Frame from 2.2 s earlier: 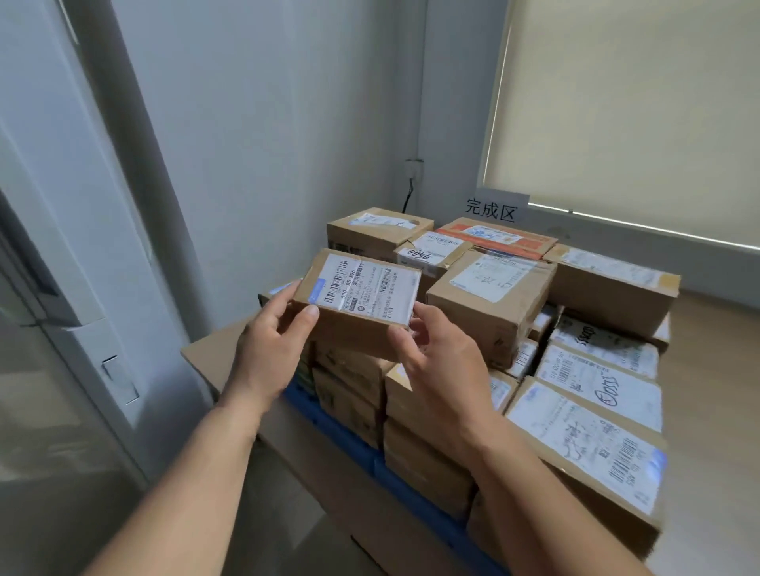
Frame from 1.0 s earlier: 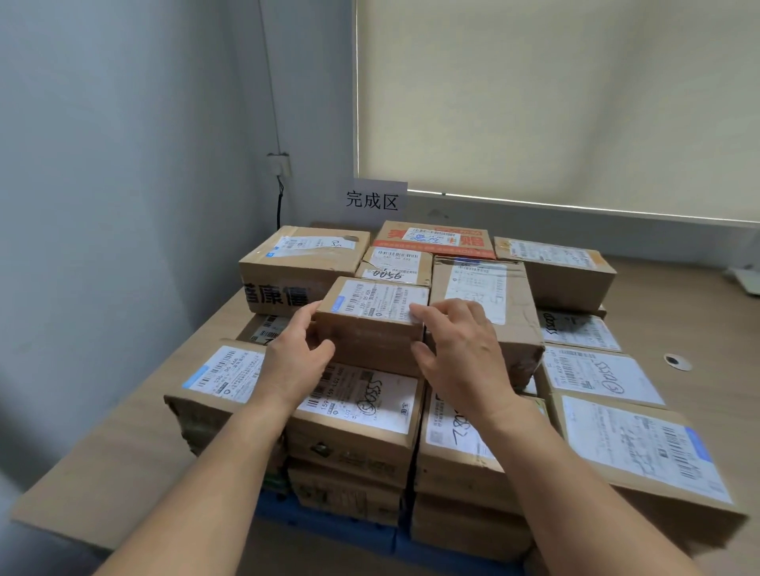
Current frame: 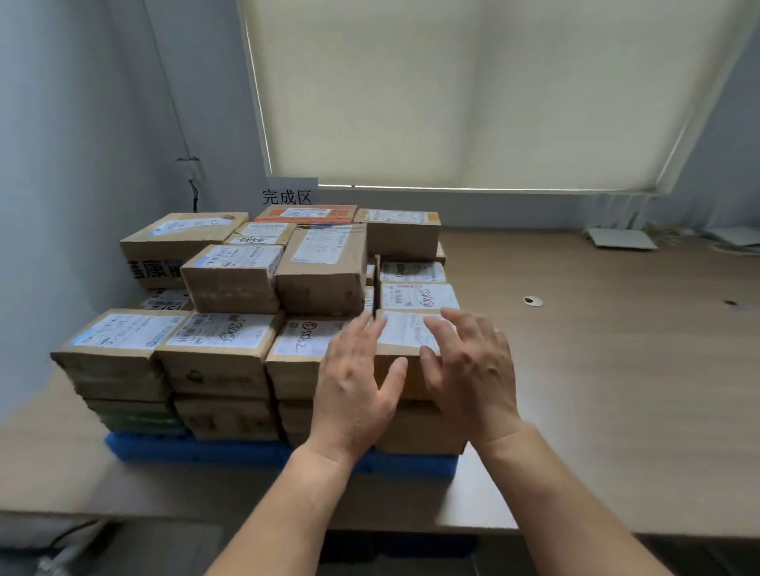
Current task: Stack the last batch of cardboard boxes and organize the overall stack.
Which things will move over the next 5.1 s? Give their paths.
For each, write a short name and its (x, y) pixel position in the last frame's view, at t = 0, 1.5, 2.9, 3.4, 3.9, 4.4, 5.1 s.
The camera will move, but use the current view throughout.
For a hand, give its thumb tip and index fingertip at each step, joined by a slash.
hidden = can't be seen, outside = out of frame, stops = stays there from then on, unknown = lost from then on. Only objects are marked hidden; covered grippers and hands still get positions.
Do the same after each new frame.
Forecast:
left hand: (405, 358)/(386, 318) outside outside outside outside outside outside
right hand: (430, 346)/(431, 325) outside outside outside outside outside outside

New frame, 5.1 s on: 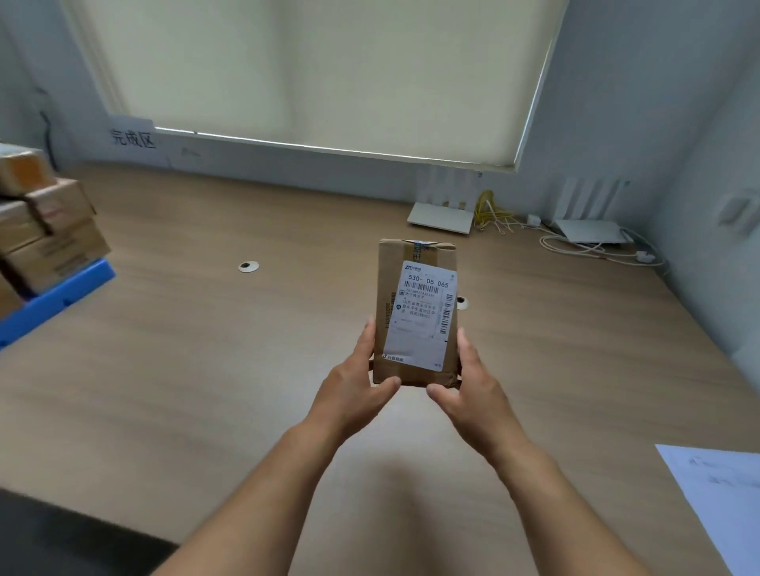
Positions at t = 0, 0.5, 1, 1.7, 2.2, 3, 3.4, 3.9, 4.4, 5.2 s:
oblong cardboard box with white label: (417, 314) (211, 319) (8, 299) outside outside outside stops
left hand: (397, 376)/(373, 307) (171, 397)/(137, 327) outside outside outside outside outside outside outside outside
right hand: (429, 383)/(457, 320) (207, 398)/(241, 323) (1, 364)/(39, 293) outside outside outside outside outside outside outside

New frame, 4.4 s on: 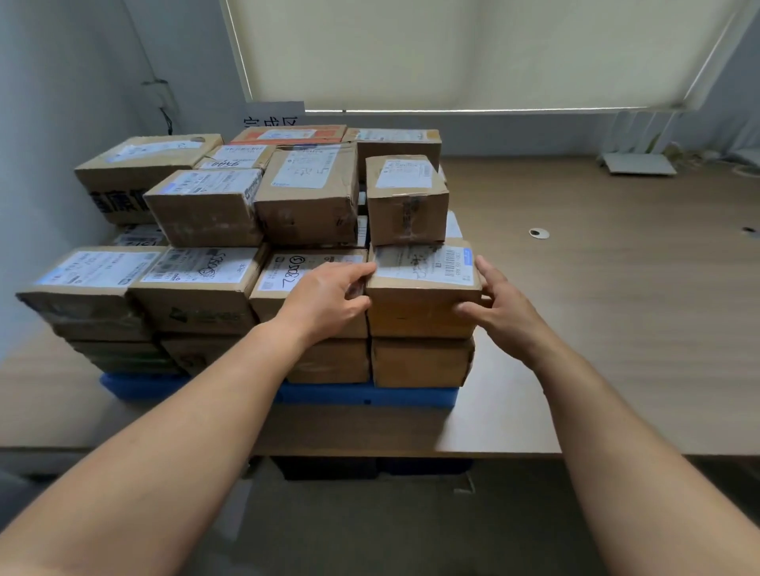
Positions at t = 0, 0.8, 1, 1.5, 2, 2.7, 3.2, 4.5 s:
left hand: (368, 291)/(375, 252) (365, 304)/(369, 259) (365, 303)/(368, 256) (272, 394)/(266, 367) (123, 315)/(119, 281) (137, 297)/(146, 269) (92, 357)/(66, 325) (62, 321)/(67, 293)
right hand: (455, 308)/(470, 252) (459, 344)/(451, 339) (454, 348)/(454, 336) (356, 378)/(364, 373) (216, 332)/(226, 326) (193, 329)/(207, 320) (170, 365)/(179, 375) (120, 334)/(137, 339)

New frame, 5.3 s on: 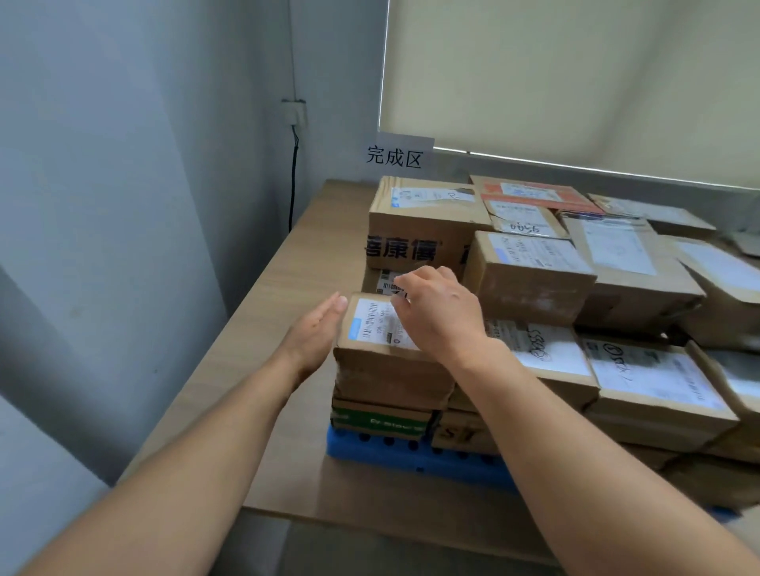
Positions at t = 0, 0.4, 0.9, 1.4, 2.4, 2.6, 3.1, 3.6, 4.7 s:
left hand: (345, 295)/(347, 292) (354, 302)/(375, 304) (355, 221)/(367, 219) (350, 291)/(360, 287) (351, 324)/(359, 306) (343, 355)/(351, 341) (346, 355)/(350, 342) (343, 238)/(346, 239) (381, 209)/(391, 219)
right hand: (397, 283)/(396, 277) (387, 286)/(387, 289) (395, 266)/(399, 257) (396, 276)/(399, 280) (394, 276)/(397, 279) (396, 278)/(396, 279) (396, 279)/(398, 280) (395, 275)/(399, 277) (388, 271)/(392, 276)

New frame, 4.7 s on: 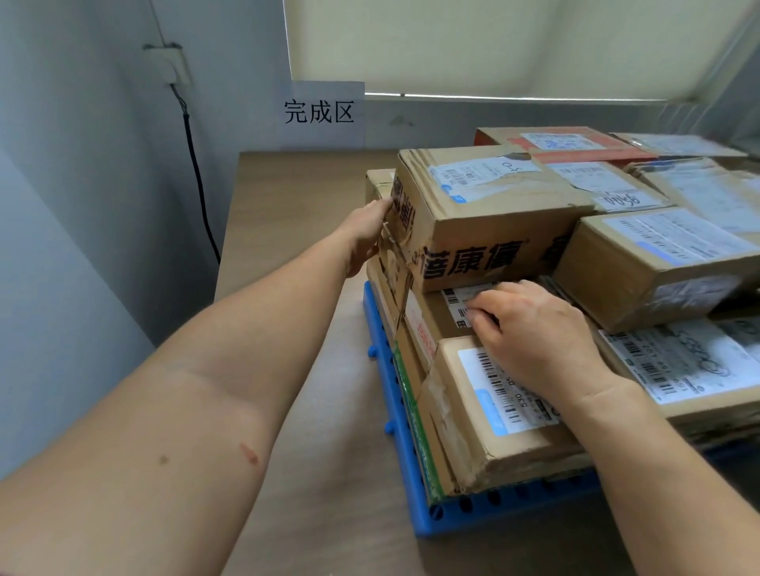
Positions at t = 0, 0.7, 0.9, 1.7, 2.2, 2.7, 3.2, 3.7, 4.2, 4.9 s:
left hand: (398, 199)/(405, 209) (394, 186)/(388, 202) (375, 210)/(359, 212) (746, 545)/(672, 430) outside outside outside outside outside outside
right hand: (470, 300)/(462, 299) (482, 373)/(485, 308) (504, 368)/(508, 301) outside outside outside outside outside outside outside

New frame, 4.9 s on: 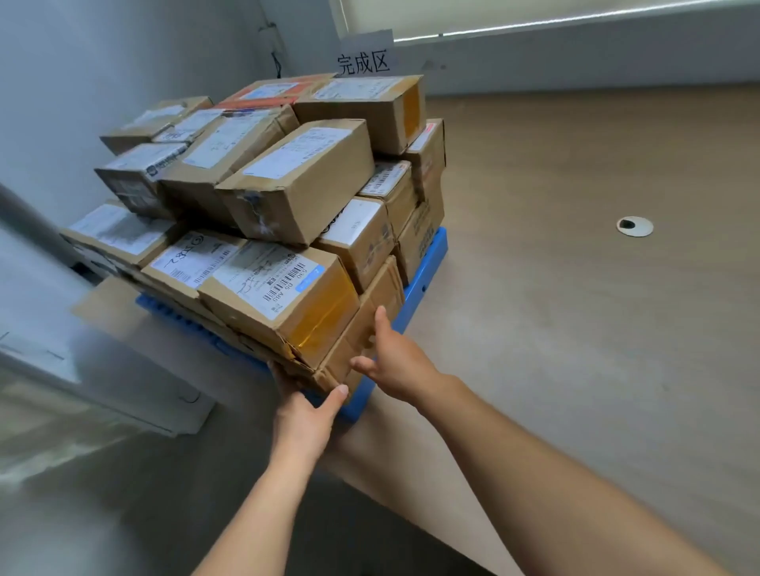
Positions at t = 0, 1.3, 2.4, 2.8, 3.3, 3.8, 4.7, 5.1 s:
small cardboard box with red-and-white sticker: (427, 151) (427, 151) (427, 151) (424, 161) (418, 164) stops
left hand: (344, 384)/(300, 385) (401, 243)/(399, 195) (383, 219)/(383, 189) (389, 215)/(381, 191) (383, 215)/(379, 190) (382, 217)/(381, 185) (389, 405)/(380, 418) (330, 374)/(336, 409)
right hand: (349, 358)/(379, 298) (452, 216)/(454, 208) (465, 180)/(454, 179) (435, 125)/(428, 138) (426, 134)/(423, 145) (425, 137)/(415, 161) (397, 308)/(411, 309) (370, 316)/(383, 312)

